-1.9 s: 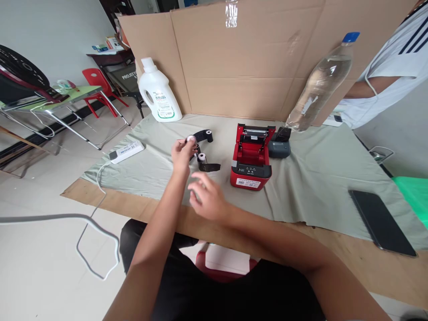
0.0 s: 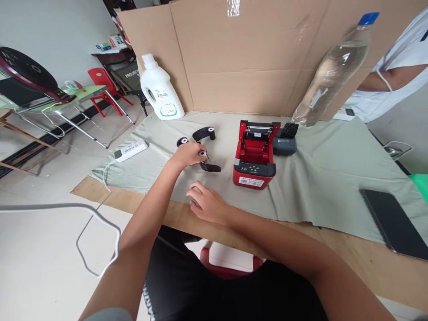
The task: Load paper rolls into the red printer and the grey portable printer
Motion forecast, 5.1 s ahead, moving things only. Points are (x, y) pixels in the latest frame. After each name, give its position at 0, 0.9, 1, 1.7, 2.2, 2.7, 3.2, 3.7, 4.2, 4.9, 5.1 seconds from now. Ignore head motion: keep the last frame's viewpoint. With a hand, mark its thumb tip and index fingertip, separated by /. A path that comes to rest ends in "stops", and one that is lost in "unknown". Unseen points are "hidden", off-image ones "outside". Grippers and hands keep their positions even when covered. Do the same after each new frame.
red printer: (255, 158) (255, 158) (255, 158) (255, 158) (256, 164) (256, 162) (255, 164) (254, 166) (254, 164) (254, 164) (254, 146)
black and white paper roll: (203, 157) (252, 151) (255, 153) (253, 160) (253, 160) hidden hidden hidden hidden hidden hidden
left hand: (206, 159)/(206, 156) (241, 157)/(244, 150) (245, 178)/(249, 165) (247, 174)/(249, 174) (246, 175)/(252, 174) (248, 177)/(253, 172) (244, 167)/(244, 156) (240, 157)/(242, 152) (240, 158)/(241, 147) (241, 165)/(242, 154) (242, 147)/(244, 136)
right hand: (193, 201)/(188, 199) (259, 153)/(255, 154) (260, 154)/(258, 155) (255, 156)/(258, 164) (261, 143)/(259, 146) (261, 158)/(261, 139) (261, 160)/(266, 136) (265, 157)/(263, 143) (266, 158)/(264, 143) (256, 178)/(271, 150) (254, 159)/(268, 133)

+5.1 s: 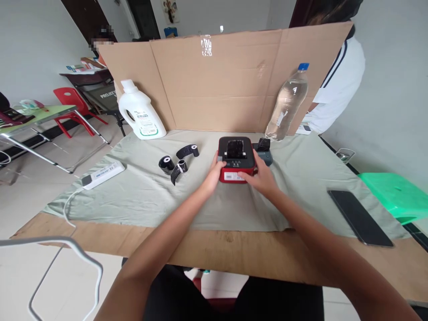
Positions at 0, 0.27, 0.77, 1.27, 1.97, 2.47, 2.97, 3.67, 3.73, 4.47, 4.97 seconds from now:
red printer: (235, 160) (230, 142) stops
grey portable printer: (263, 154) (263, 154) (255, 152) (250, 168) (236, 187) (236, 187) (237, 188) (236, 186) (236, 185) (234, 185) (235, 190)
left hand: (224, 162)/(226, 152) (223, 138)/(224, 134) unknown
right hand: (237, 172)/(246, 147) (230, 149)/(238, 131) (248, 149)/(257, 137) (242, 177)/(262, 160) (227, 198)/(249, 176) (229, 196)/(248, 176) (255, 187)/(247, 173) (253, 169)/(243, 163) (253, 167)/(242, 162) (240, 175)/(234, 173) (237, 172)/(231, 168)

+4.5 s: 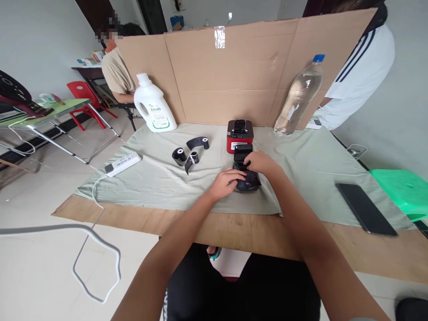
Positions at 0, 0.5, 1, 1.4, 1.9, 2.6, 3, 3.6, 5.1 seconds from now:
black paper roll with long tail: (205, 143) (205, 143) (205, 143) (205, 143) (205, 143) (205, 143) (205, 143) (205, 141) (245, 164)
slim black paper roll: (243, 166) (242, 161) (225, 157) (227, 159) (227, 161) (220, 162) (210, 145) (208, 152) (208, 152)
left hand: (234, 180)/(246, 182) (231, 166)/(232, 162) (225, 162)/(220, 154) (225, 161)/(220, 157) (231, 169)/(225, 154) (223, 166)/(216, 149) (228, 170)/(216, 153) (229, 170)/(219, 154) (248, 194)/(248, 185)
right hand: (251, 167)/(244, 165) (249, 163)/(243, 160) (230, 161)/(226, 155) (229, 161)/(226, 154) (227, 160)/(224, 158) (224, 168)/(222, 166) (210, 141)/(210, 142) (201, 136)/(206, 135) (249, 163)/(242, 163)

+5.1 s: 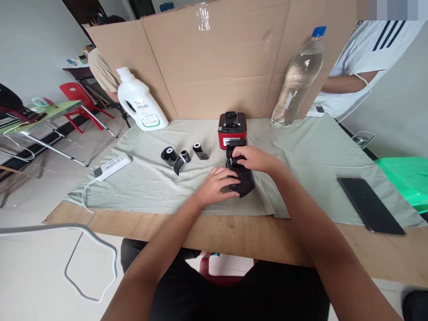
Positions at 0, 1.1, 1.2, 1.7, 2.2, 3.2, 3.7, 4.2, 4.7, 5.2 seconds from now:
red printer: (232, 129) (232, 129) (232, 129) (232, 129) (232, 129) (232, 129) (232, 130) (231, 164) stops
grey portable printer: (241, 176) (239, 172) (238, 172) (238, 172) (236, 174) (267, 145) stops
left hand: (239, 194)/(240, 184) (235, 187)/(240, 186) (235, 187)/(240, 187) (236, 190)/(239, 189) (237, 191)/(240, 191) (242, 203)/(249, 184) (228, 134)/(223, 121) (219, 182)/(212, 161) (216, 183)/(217, 167) (218, 183)/(219, 168)
right hand: (240, 161)/(233, 160) (244, 155)/(237, 151) (246, 162)/(239, 157) (240, 166)/(240, 155) (227, 168)/(236, 158) (260, 141)/(270, 133) (231, 141)/(239, 122) (234, 180)/(243, 154) (233, 182)/(248, 156) (235, 180)/(239, 161)

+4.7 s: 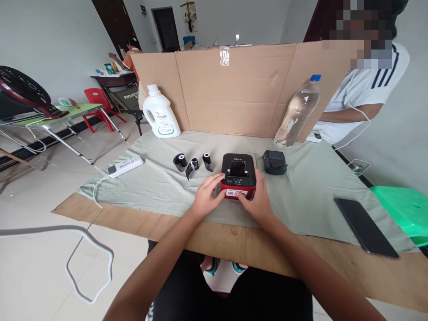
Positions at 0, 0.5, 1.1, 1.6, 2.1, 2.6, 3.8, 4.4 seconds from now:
black and white paper roll: hidden hidden (236, 174) (236, 174) (236, 175) (228, 173) (209, 170) (214, 176)
left hand: (224, 190)/(226, 176) (225, 191)/(227, 177) (229, 194)/(233, 175) (228, 193)/(233, 176) (228, 194)/(233, 179) (216, 182)/(217, 170) (209, 177)/(203, 168) (219, 186)/(207, 169)
right hand: (239, 191)/(255, 169) (241, 190)/(246, 173) (253, 157)/(247, 150) (248, 145)/(247, 140) (237, 176)/(235, 177) (232, 173)/(227, 174) (211, 172)/(210, 168) (220, 172)/(217, 175)

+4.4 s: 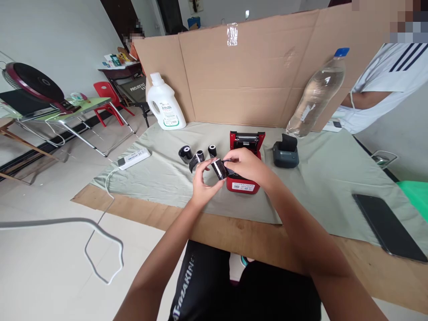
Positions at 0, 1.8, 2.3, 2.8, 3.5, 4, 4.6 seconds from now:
thick black paper roll: (185, 153) (185, 153) (186, 153) (184, 134) (244, 159) (243, 166) (245, 167)
black and white paper roll: (219, 169) (204, 144) stops
left hand: (225, 179)/(212, 161) (208, 139)/(202, 141) (184, 155)/(191, 152) (183, 135)/(183, 134) (226, 163)/(231, 159) (234, 179)/(241, 176) (232, 178)/(240, 178)
right hand: (226, 164)/(222, 167) (192, 210)/(191, 212) (191, 211)/(190, 211) (211, 171)/(206, 176) (250, 158)/(245, 159) (251, 164)/(246, 165) (263, 136)/(257, 133)

